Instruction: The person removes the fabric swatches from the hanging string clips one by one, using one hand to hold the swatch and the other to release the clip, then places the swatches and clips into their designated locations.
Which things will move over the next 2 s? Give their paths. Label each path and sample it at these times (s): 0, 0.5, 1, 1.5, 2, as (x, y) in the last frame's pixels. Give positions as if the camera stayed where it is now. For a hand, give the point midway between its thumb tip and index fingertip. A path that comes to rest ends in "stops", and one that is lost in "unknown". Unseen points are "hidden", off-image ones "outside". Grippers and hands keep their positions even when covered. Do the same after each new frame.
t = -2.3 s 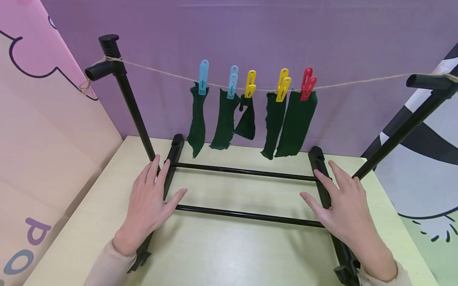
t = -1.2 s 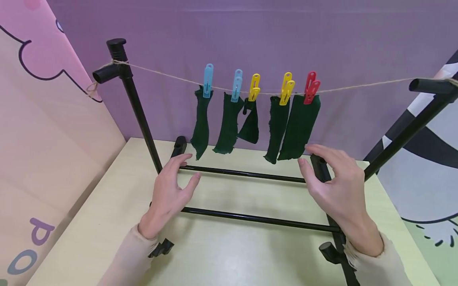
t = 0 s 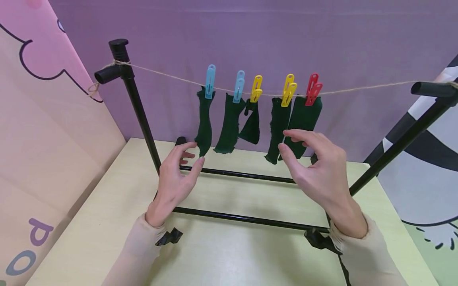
left hand: (209, 152) (211, 149) (215, 145) (214, 139) (213, 131)
right hand: (290, 141) (280, 137) (271, 130) (260, 123) (252, 111)

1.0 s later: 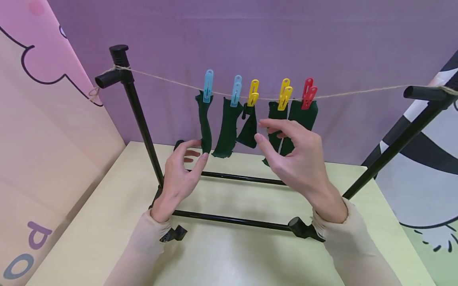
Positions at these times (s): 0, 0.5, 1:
left hand: (214, 148) (212, 141) (211, 133)
right hand: (268, 132) (257, 126) (249, 114)

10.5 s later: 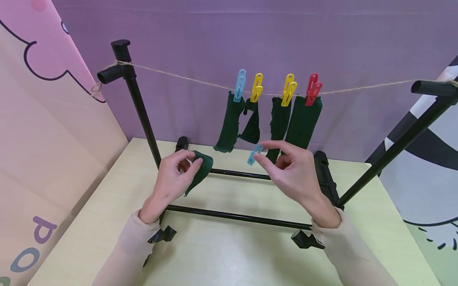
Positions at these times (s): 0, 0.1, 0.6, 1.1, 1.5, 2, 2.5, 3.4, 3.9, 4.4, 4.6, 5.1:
dark green fabric swatch: (202, 169) (201, 171) (198, 177) (198, 179) (196, 187) (197, 192) (193, 199) (185, 214) (176, 226) stops
light blue clothespin: (255, 154) (257, 157) (266, 165) (272, 173) (277, 180) (285, 187) (292, 196) (303, 205) (306, 213) (306, 228) (307, 232) (312, 240)
left hand: (211, 161) (210, 162) (209, 169) (206, 175) (204, 180) (203, 190) (199, 200) (190, 214) (181, 226) (178, 226) stops
right hand: (266, 152) (268, 154) (276, 162) (282, 169) (287, 175) (294, 182) (301, 189) (312, 198) (315, 207) (318, 224) (318, 227) (328, 239)

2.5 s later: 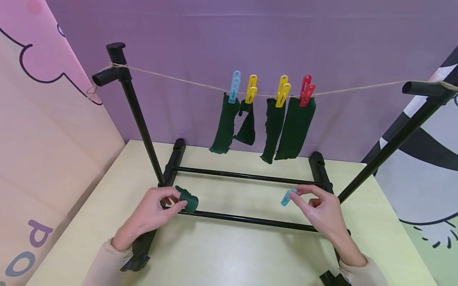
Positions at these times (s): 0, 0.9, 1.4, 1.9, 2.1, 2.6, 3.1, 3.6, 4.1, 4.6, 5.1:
dark green fabric swatch: (190, 201) (181, 216) (173, 228) (172, 229) stops
light blue clothespin: (288, 197) (299, 207) (302, 214) (303, 229) (304, 233) (309, 242) (313, 244) stops
left hand: (196, 202) (187, 216) (177, 229) (174, 229) (174, 227) (173, 227) (173, 226) (174, 220) (174, 216) (177, 213) (181, 210)
right hand: (298, 190) (308, 200) (312, 208) (315, 225) (315, 229) (325, 241) (329, 244) (326, 242) (324, 235) (321, 232) (316, 227)

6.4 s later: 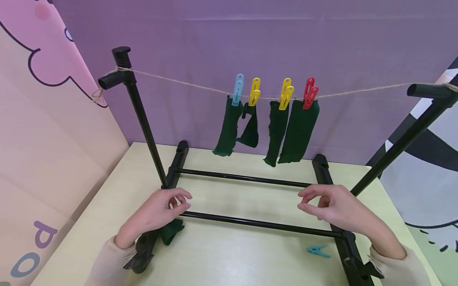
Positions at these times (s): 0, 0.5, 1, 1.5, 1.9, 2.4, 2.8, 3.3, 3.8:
left hand: (200, 202) (206, 195) (211, 186) (215, 177) (217, 174) (220, 170) (222, 165) (223, 152) (227, 144)
right hand: (305, 201) (303, 193) (298, 187) (293, 179) (290, 174) (284, 167) (279, 161) (272, 148) (266, 136)

